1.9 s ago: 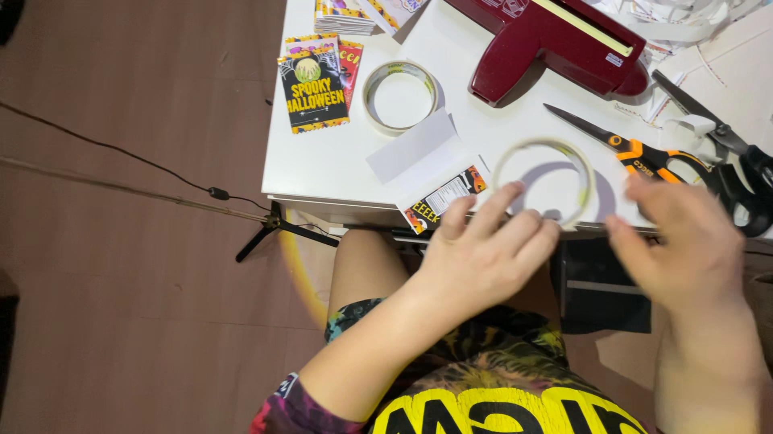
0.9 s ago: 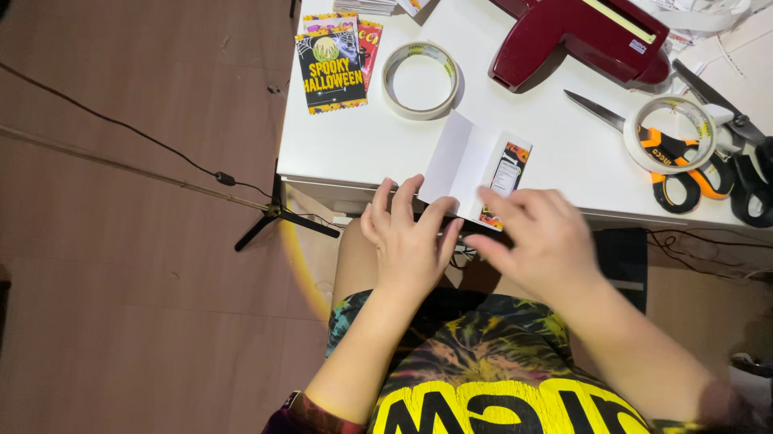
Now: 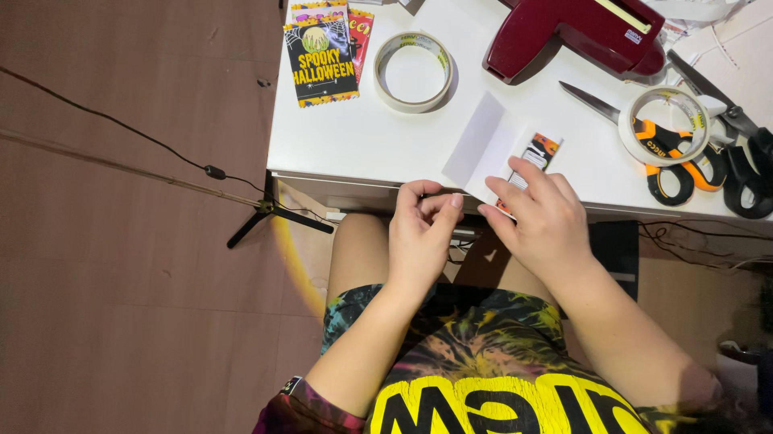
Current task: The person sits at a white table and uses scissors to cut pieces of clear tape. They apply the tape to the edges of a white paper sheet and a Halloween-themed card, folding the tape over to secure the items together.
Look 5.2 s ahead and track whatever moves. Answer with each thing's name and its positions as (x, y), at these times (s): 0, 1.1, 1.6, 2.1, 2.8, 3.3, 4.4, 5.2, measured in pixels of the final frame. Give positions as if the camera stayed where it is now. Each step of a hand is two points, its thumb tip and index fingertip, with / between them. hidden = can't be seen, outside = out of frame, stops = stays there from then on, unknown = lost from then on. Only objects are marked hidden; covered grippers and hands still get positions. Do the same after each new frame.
Halloween pumpkin-print paper wrapper: (499, 157) (465, 178) (464, 175) (465, 181) (469, 175) (471, 141) stops
left hand: (457, 200)/(439, 192) (473, 215)/(468, 210) (482, 221)/(468, 205) (484, 229)/(459, 211) (482, 222)/(461, 200) (457, 189)/(406, 151) (468, 186)/(403, 142) (470, 187)/(402, 143)
right hand: (487, 200)/(489, 180) (507, 202)/(510, 184) (504, 216)/(504, 208) (501, 218)/(499, 219) (502, 211)/(500, 216) (491, 173)/(497, 169) (493, 179)/(496, 168) (496, 180)/(497, 177)

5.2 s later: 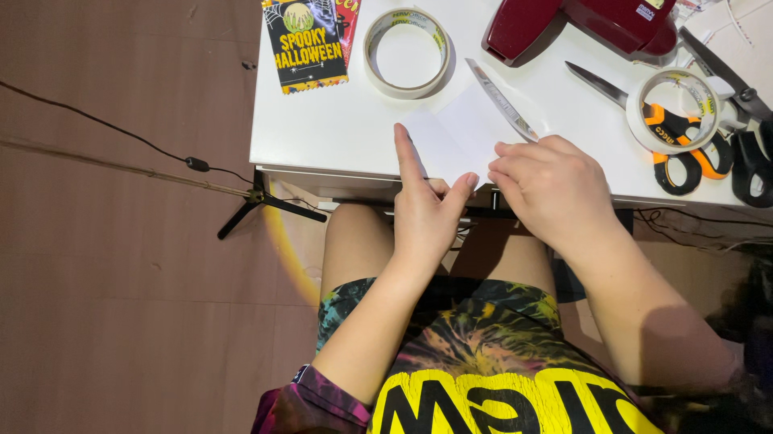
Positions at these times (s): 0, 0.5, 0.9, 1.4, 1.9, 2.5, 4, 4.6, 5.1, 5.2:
Halloween pumpkin-print paper wrapper: (466, 127) (465, 127) (464, 127) (465, 126) (465, 127) (463, 126) (494, 125) (503, 123) stops
left hand: (468, 178)/(396, 130) (470, 179)/(398, 132) (469, 178)/(397, 131) (469, 178)/(397, 131) (469, 178)/(397, 131) (469, 179)/(396, 132) (468, 191)/(467, 152) (471, 191)/(486, 167) (475, 186)/(492, 154) (475, 186)/(492, 155)
right hand: (496, 169)/(497, 166) (497, 165)/(494, 164) (495, 165)/(493, 166) (494, 167)/(494, 165) (499, 164)/(496, 164) (498, 163)/(506, 169) (512, 164)/(499, 161) (520, 162)/(510, 159) (534, 163)/(514, 161) (536, 164)/(514, 159)

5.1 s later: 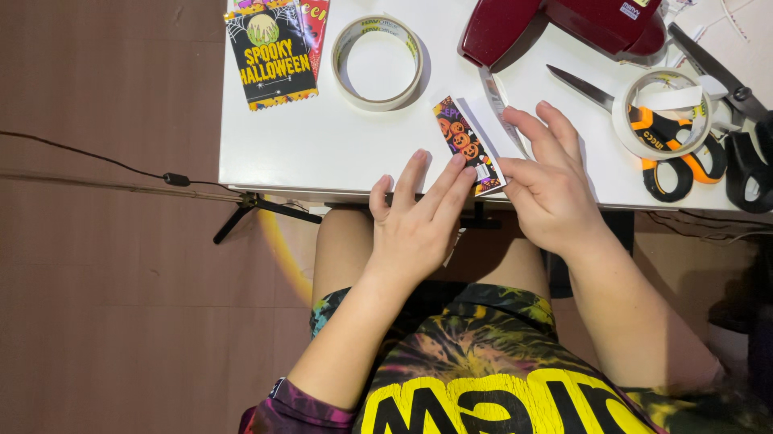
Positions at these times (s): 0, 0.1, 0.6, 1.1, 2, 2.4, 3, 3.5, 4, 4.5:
left hand: (451, 201)/(468, 166) (450, 201)/(467, 167) (452, 204)/(467, 168) (467, 213)/(462, 162) (490, 201)/(441, 144) (430, 139)/(439, 81) (450, 214)/(463, 188) (439, 207)/(456, 180) (451, 191)/(455, 185) (452, 192)/(451, 188)
right hand: (513, 173)/(492, 172) (515, 174)/(493, 170) (513, 170)/(505, 156) (553, 147)/(553, 110) (540, 164)/(520, 148) (518, 187)/(517, 174) (480, 185)/(469, 180) (480, 186)/(467, 181) (477, 190)/(466, 173) (475, 198)/(505, 128)

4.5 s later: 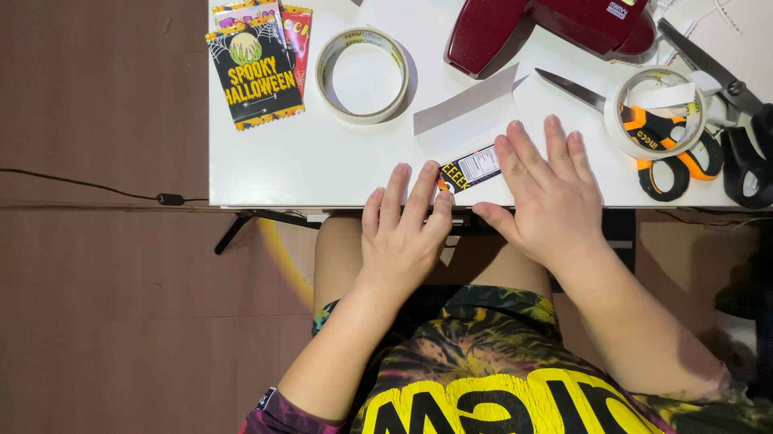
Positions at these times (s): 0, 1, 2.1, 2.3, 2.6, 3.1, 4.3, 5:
Halloween pumpkin-print paper wrapper: (471, 133) (513, 219) (523, 236) (506, 228) (514, 226) (521, 229) (506, 139) (480, 153)
left hand: (446, 205)/(445, 200) (467, 253)/(461, 244) (482, 292)/(492, 276) (482, 291)/(485, 281) (478, 293)/(488, 288) (484, 294)/(493, 289) (480, 167)/(449, 135) (472, 176)/(452, 133)
right hand: (470, 208)/(497, 137) (489, 275)/(485, 259) (495, 273)/(492, 270) (495, 277)/(489, 277) (493, 285)/(491, 284) (503, 276)/(499, 281) (618, 92)/(611, 93) (514, 127)/(500, 115)

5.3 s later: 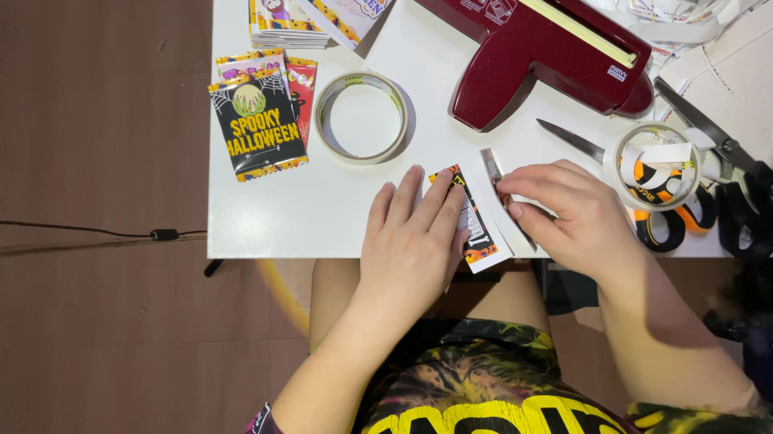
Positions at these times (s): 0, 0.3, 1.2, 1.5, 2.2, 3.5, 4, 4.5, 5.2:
left hand: (462, 227)/(458, 186) (471, 234)/(461, 182) (470, 233)/(460, 181) (471, 232)/(460, 183) (474, 233)/(460, 182) (491, 241)/(463, 180) stops
right hand: (513, 200)/(501, 185) (521, 183)/(493, 154) (515, 196)/(487, 154) (498, 200)/(478, 160) (500, 261)/(512, 197) (518, 248)/(516, 244) (513, 248)/(512, 247) (512, 256)/(503, 245) (498, 251)/(479, 216)

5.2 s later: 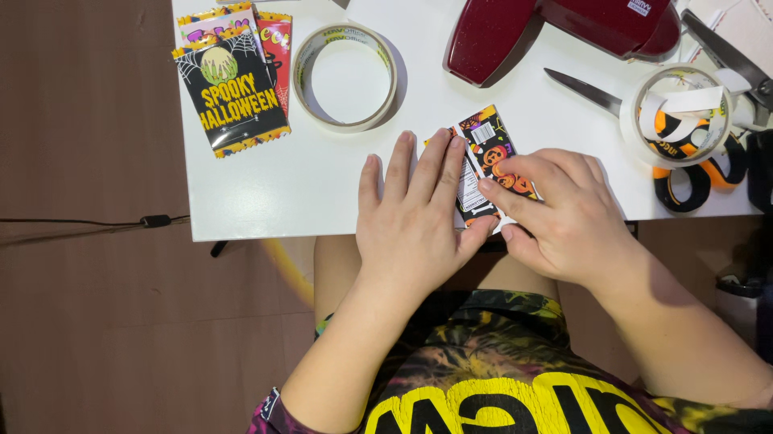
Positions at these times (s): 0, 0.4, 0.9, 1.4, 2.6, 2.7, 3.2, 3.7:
left hand: (497, 211)/(457, 138) (477, 203)/(456, 137) (491, 170)/(442, 110) (500, 231)/(463, 126) (501, 234)/(458, 130) stops
right hand: (503, 220)/(481, 183) (517, 239)/(497, 212) (528, 253)/(505, 228) (504, 219)/(532, 214) (507, 206)/(532, 215) (500, 209)/(528, 212) (503, 210)/(527, 210) (496, 214)/(523, 199)

